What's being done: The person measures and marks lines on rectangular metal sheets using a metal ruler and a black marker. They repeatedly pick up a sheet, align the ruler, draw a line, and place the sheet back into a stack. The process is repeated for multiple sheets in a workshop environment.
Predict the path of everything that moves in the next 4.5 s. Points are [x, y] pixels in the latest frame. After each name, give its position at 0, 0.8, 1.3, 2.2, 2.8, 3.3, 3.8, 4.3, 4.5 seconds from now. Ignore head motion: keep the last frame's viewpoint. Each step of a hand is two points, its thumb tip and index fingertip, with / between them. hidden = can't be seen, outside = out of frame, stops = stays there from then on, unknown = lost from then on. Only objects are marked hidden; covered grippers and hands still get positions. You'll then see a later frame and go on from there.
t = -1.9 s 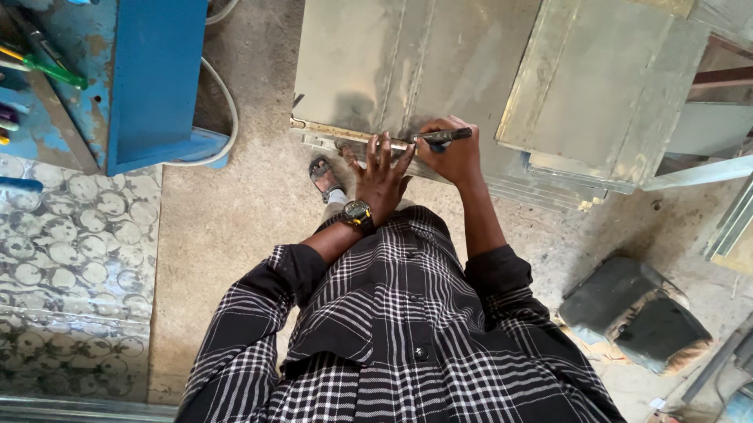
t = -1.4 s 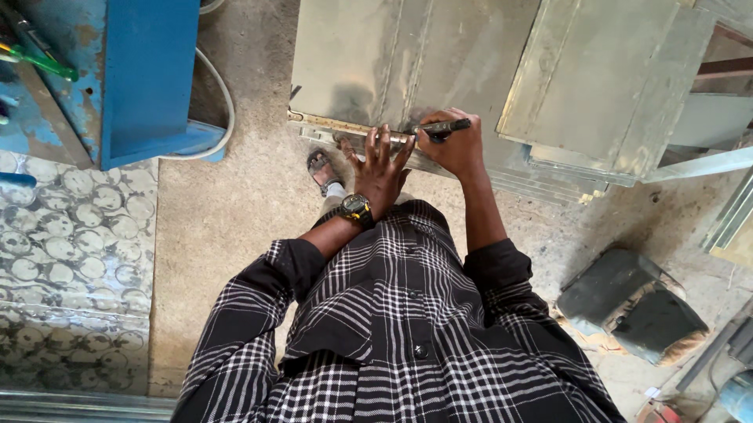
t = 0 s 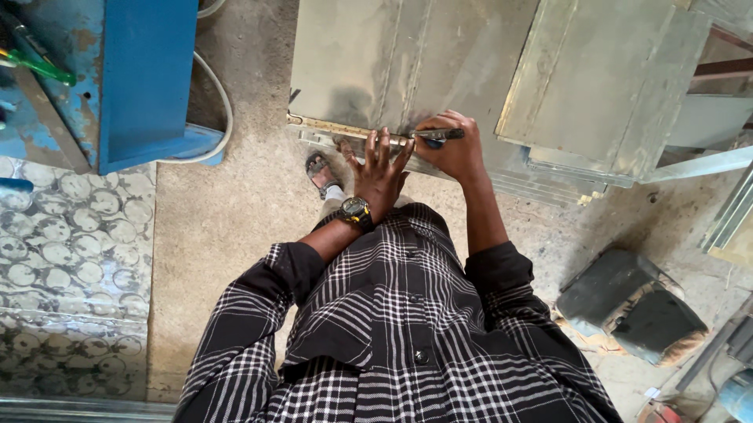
black marker: [439, 134] [438, 134] [456, 129] [434, 129] [456, 159] [509, 150] [500, 184] [534, 228] [541, 248]
small tape measure with metal blade: [356, 133] [356, 132] [356, 131] [356, 127] [434, 164] [479, 149] [477, 176] [514, 210] [523, 229]
rectangular metal sheet: [359, 56] [359, 56] [359, 56] [359, 56] [323, 82] outside outside outside outside
left hand: [404, 175]/[411, 140] [404, 175]/[411, 139] [402, 173]/[412, 137] [401, 165]/[407, 131] [253, 98]/[251, 102] outside outside [427, 31]/[426, 34] [497, 56]/[491, 28]
right hand: [418, 138]/[421, 130] [418, 138]/[421, 128] [436, 121]/[440, 112] [421, 148]/[421, 128] [429, 170]/[439, 150] [468, 153]/[496, 144] [464, 178]/[492, 176] [500, 204]/[529, 215] [511, 222]/[538, 235]

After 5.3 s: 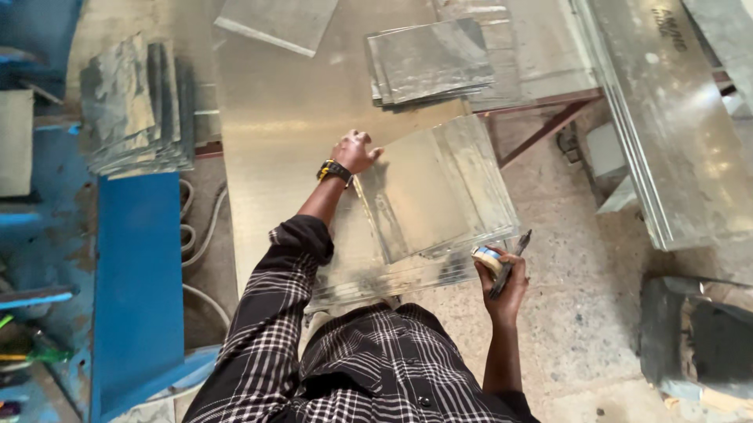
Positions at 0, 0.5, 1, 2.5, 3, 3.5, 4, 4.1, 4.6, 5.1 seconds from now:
black marker: [509, 264] [502, 258] [498, 235] [319, 202] [314, 195] [309, 192] [323, 187] [324, 187] [305, 174] [311, 179]
small tape measure with metal blade: [487, 258] [481, 252] [472, 232] [274, 220] [265, 216] [263, 215] [270, 215] stops
rectangular metal sheet: [414, 195] [405, 199] [339, 222] [231, 255] stops
left hand: [381, 152]/[368, 142] [381, 163]/[360, 149] [312, 203]/[317, 203] [218, 227]/[219, 237] [208, 226]/[196, 233] [311, 221]/[296, 203] [323, 223]/[304, 202] [324, 224]/[304, 201] [327, 221]/[305, 202] [330, 222]/[308, 203]
right hand: [477, 262]/[501, 258] [471, 255]/[494, 251] [461, 237]/[487, 230] [312, 217]/[307, 203] [311, 208]/[304, 198] [308, 209]/[300, 197] [326, 198]/[315, 190] [328, 197]/[315, 189] [292, 180]/[292, 171] [301, 191]/[302, 186]

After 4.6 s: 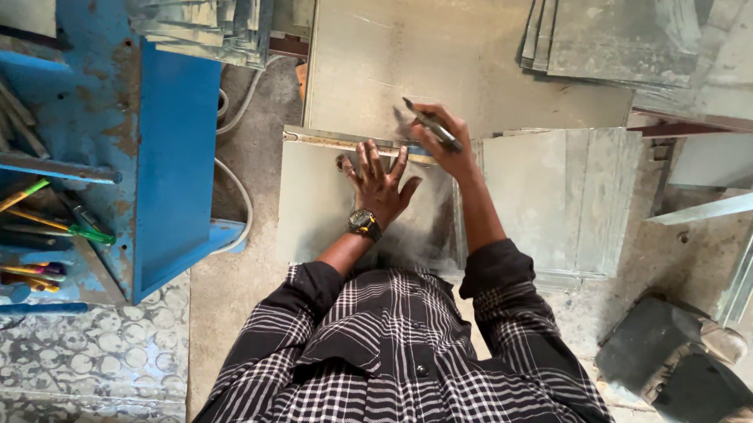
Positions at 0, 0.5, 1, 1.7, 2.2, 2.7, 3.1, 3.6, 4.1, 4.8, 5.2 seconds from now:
black marker: [433, 126] [430, 129] [431, 130] [434, 129] [435, 157] [392, 239] [390, 244] [391, 237] [392, 233] [405, 241] [508, 236]
small tape measure with metal blade: [359, 147] [356, 148] [358, 150] [356, 148] [350, 152] [321, 238] [324, 242] [325, 235] [326, 234] [341, 250] [479, 238]
rectangular metal sheet: [337, 200] [337, 200] [337, 200] [337, 200] [337, 200] [337, 200] [337, 200] [337, 200] [337, 200] [337, 200] [291, 186]
left hand: [419, 179]/[404, 147] [421, 181]/[406, 149] [422, 181]/[406, 149] [419, 180]/[407, 149] [407, 186]/[403, 157] [376, 265]/[368, 239] [375, 270]/[369, 242] [382, 267]/[373, 234] [382, 263]/[375, 232] [255, 222]/[252, 222] [250, 219]/[234, 220]
right hand: [416, 128]/[417, 113] [413, 138]/[415, 131] [415, 138]/[414, 131] [421, 136]/[417, 119] [411, 177]/[415, 154] [378, 258]/[375, 242] [376, 269]/[377, 249] [387, 253]/[381, 241] [387, 251]/[384, 242] [385, 261]/[387, 242] [467, 243]/[490, 236]

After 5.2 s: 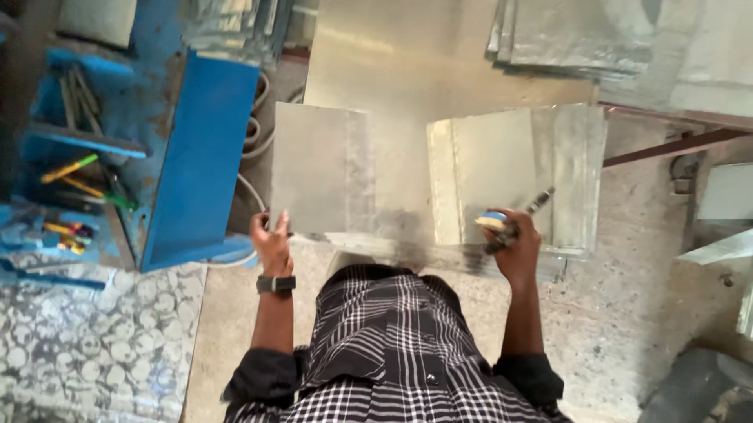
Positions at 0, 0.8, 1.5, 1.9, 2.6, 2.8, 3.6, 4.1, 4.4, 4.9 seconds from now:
black marker: [520, 219] [594, 357] [598, 302] [598, 322] [575, 288] [526, 264] [342, 156] [398, 132] [391, 123] [390, 122]
small tape measure with metal blade: [492, 222] [575, 327] [572, 280] [575, 297] [542, 275] [495, 257] [329, 166] [335, 138] [331, 134] [323, 127]
rectangular metal sheet: [322, 169] [556, 46] [574, 38] stops
rectangular metal sheet: [482, 176] [482, 176] [488, 197] [477, 201] [336, 166] [316, 182] [299, 174] stops
left hand: [286, 214]/[273, 215] outside [468, 142]/[465, 133] [473, 153]/[448, 135] [317, 205]/[315, 221] [298, 217]/[305, 215] [316, 158]/[320, 168] [279, 125]/[276, 135] [279, 124]/[281, 135] [302, 131]/[287, 115]
right hand: [481, 228]/[502, 218] [559, 326]/[593, 344] [558, 282]/[590, 292] [559, 294]/[595, 308] [528, 279]/[564, 278] [483, 263]/[515, 257] [323, 174]/[322, 154] [391, 149]/[380, 130] [380, 141]/[377, 124] [385, 141]/[380, 124]

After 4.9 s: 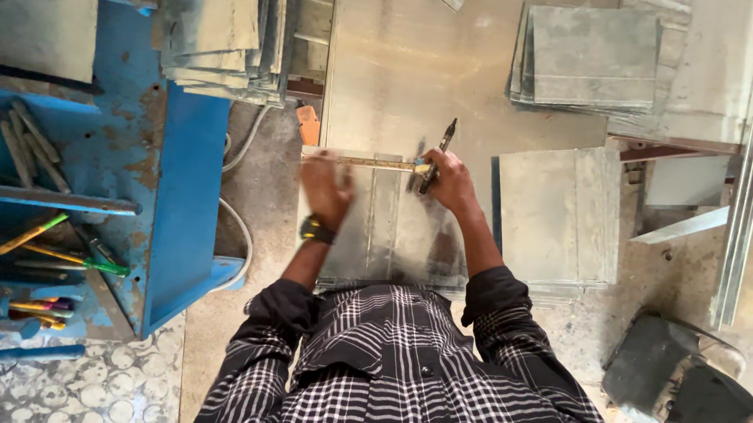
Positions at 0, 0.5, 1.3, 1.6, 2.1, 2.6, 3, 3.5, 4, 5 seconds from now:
black marker: [438, 156] [442, 151] [434, 143] [431, 145] [432, 145] [432, 146] [445, 143] [438, 158] [434, 182] [404, 231]
small tape measure with metal blade: [369, 162] [369, 164] [365, 164] [365, 164] [365, 164] [365, 164] [366, 163] [369, 162] [363, 179] [343, 234]
left hand: [347, 166]/[332, 151] [409, 191]/[409, 163] [413, 192]/[411, 164] [414, 192]/[412, 163] [413, 190]/[411, 163] [414, 192]/[412, 163] [413, 189]/[413, 162] [415, 190]/[413, 161] [406, 210]/[405, 184] [383, 262]/[385, 233]
right hand: [430, 175]/[428, 160] [426, 171]/[425, 155] [419, 148]/[423, 147] [418, 149]/[423, 147] [420, 151]/[422, 149] [418, 151]/[422, 148] [426, 138]/[429, 136] [429, 177]/[428, 156] [428, 200]/[423, 179] [402, 246]/[393, 232]

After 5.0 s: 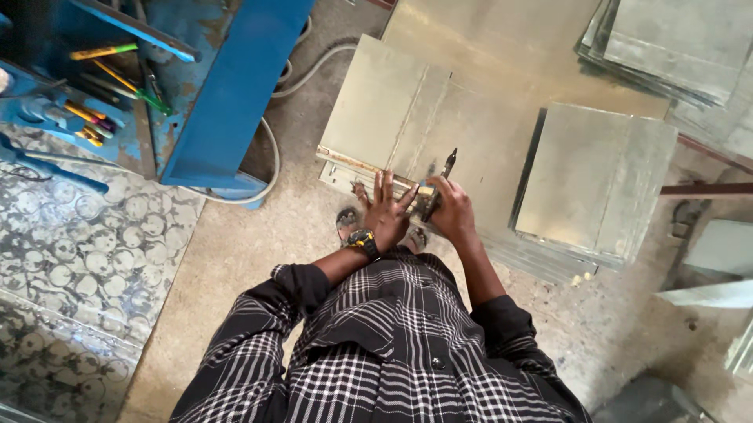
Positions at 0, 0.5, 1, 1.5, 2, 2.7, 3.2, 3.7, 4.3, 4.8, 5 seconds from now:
black marker: [439, 184] [459, 168] [447, 161] [450, 157] [449, 158] [449, 160] [449, 161] [450, 163] [440, 177] stops
left hand: [405, 214]/[415, 186] [409, 210]/[420, 182] [418, 207]/[422, 179] [420, 208]/[425, 176] [419, 207]/[427, 176] [418, 206]/[426, 176] [418, 208]/[426, 180] [418, 205]/[427, 177] [414, 208]/[424, 177] [417, 211]/[426, 177] [417, 213]/[427, 177]
right hand: [431, 200]/[428, 182] [448, 167]/[449, 149] [429, 164]/[432, 159] [433, 162]/[437, 157] [432, 163]/[436, 158] [431, 166]/[435, 160] [431, 167]/[435, 160] [439, 153]/[438, 141] [438, 183]/[431, 170] stops

